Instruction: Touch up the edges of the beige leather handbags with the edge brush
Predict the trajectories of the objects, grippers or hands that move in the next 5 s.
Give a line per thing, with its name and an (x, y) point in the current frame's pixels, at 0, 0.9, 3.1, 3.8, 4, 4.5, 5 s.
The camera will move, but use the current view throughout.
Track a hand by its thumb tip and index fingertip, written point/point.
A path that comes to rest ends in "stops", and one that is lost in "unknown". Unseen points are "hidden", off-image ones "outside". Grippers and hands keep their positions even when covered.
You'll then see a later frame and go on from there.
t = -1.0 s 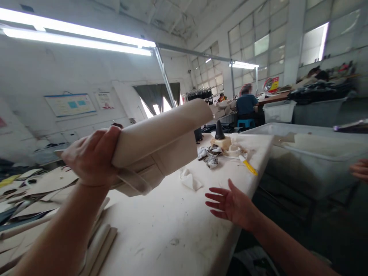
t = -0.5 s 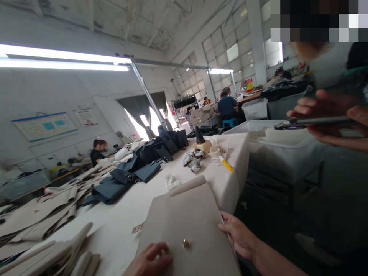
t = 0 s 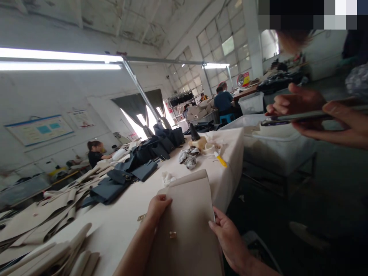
beige leather handbag: (187, 230) (186, 217) (189, 217) (193, 219) stops
yellow-handled edge brush: (221, 159) (221, 159) (241, 168) (225, 180) (225, 175) (223, 173) (226, 188)
left hand: (178, 196)/(172, 202) (173, 180)/(179, 180) (175, 180)/(182, 180) (174, 179)/(180, 177) stops

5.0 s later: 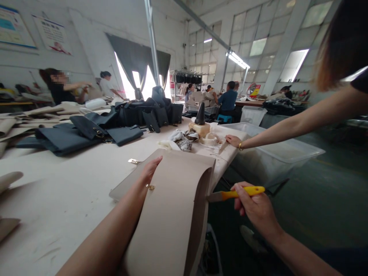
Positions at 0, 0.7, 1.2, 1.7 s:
beige leather handbag: (171, 211) (171, 201) (172, 201) (171, 217)
yellow-handled edge brush: (236, 194) (241, 146) (223, 140) (238, 211)
right hand: (238, 183)/(234, 190) (242, 140)/(238, 148) (223, 134)/(225, 143) (240, 203)/(235, 210)

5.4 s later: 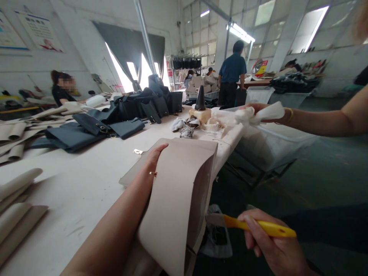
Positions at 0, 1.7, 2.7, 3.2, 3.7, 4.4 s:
beige leather handbag: hidden (170, 179) (172, 173) (172, 167) (172, 160) (174, 142)
yellow-handled edge brush: (250, 225) (286, 160) (212, 122) (253, 152) (267, 166) (298, 198)
right hand: (247, 212)/(240, 219) (291, 151)/(279, 156) (211, 120)/(211, 124) (254, 146)/(253, 149) unknown

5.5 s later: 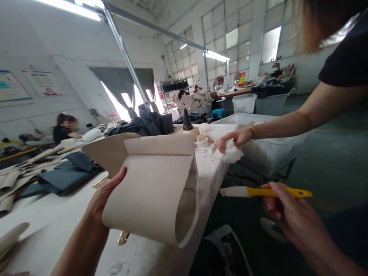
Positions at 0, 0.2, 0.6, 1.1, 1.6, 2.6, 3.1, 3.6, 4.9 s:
beige leather handbag: (151, 186) (145, 197) (147, 201) (155, 201) (153, 200) (152, 206) (148, 210) stops
yellow-handled edge brush: (266, 192) (260, 190) (236, 181) (218, 171) (214, 178) (220, 174) (216, 170) (213, 178) (213, 176)
left hand: (126, 175)/(139, 173) (113, 179)/(129, 176) (116, 181)/(129, 175) (134, 179)/(143, 173) (135, 180)/(139, 175) (134, 173)/(132, 170) (131, 177)/(129, 173) stops
right hand: (271, 183)/(263, 188) (263, 180)/(257, 186) (237, 172)/(233, 180) (216, 164)/(214, 173) (212, 169)/(212, 181) (218, 165)/(216, 176) (213, 164)/(217, 179) (208, 171)/(210, 184) (212, 165)/(213, 176)

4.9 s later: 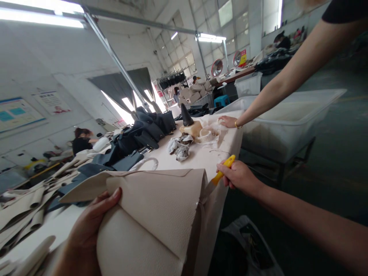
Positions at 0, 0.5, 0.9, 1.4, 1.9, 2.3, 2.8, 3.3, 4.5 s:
beige leather handbag: (149, 224) (147, 210) (146, 212) (150, 223) (150, 229) (150, 229) (150, 235) (150, 243) (151, 251)
yellow-handled edge brush: (219, 176) (216, 129) (205, 135) (229, 168) (222, 177) (222, 178) (226, 183) (222, 220) (226, 236)
right hand: (216, 165)/(219, 176) (213, 127)/(218, 136) (203, 133)/(207, 137) (224, 160)/(226, 167) (216, 168)/(217, 177) (217, 167)/(219, 175) (222, 173)/(221, 183) (214, 225)/(215, 225) (217, 237)/(218, 240)

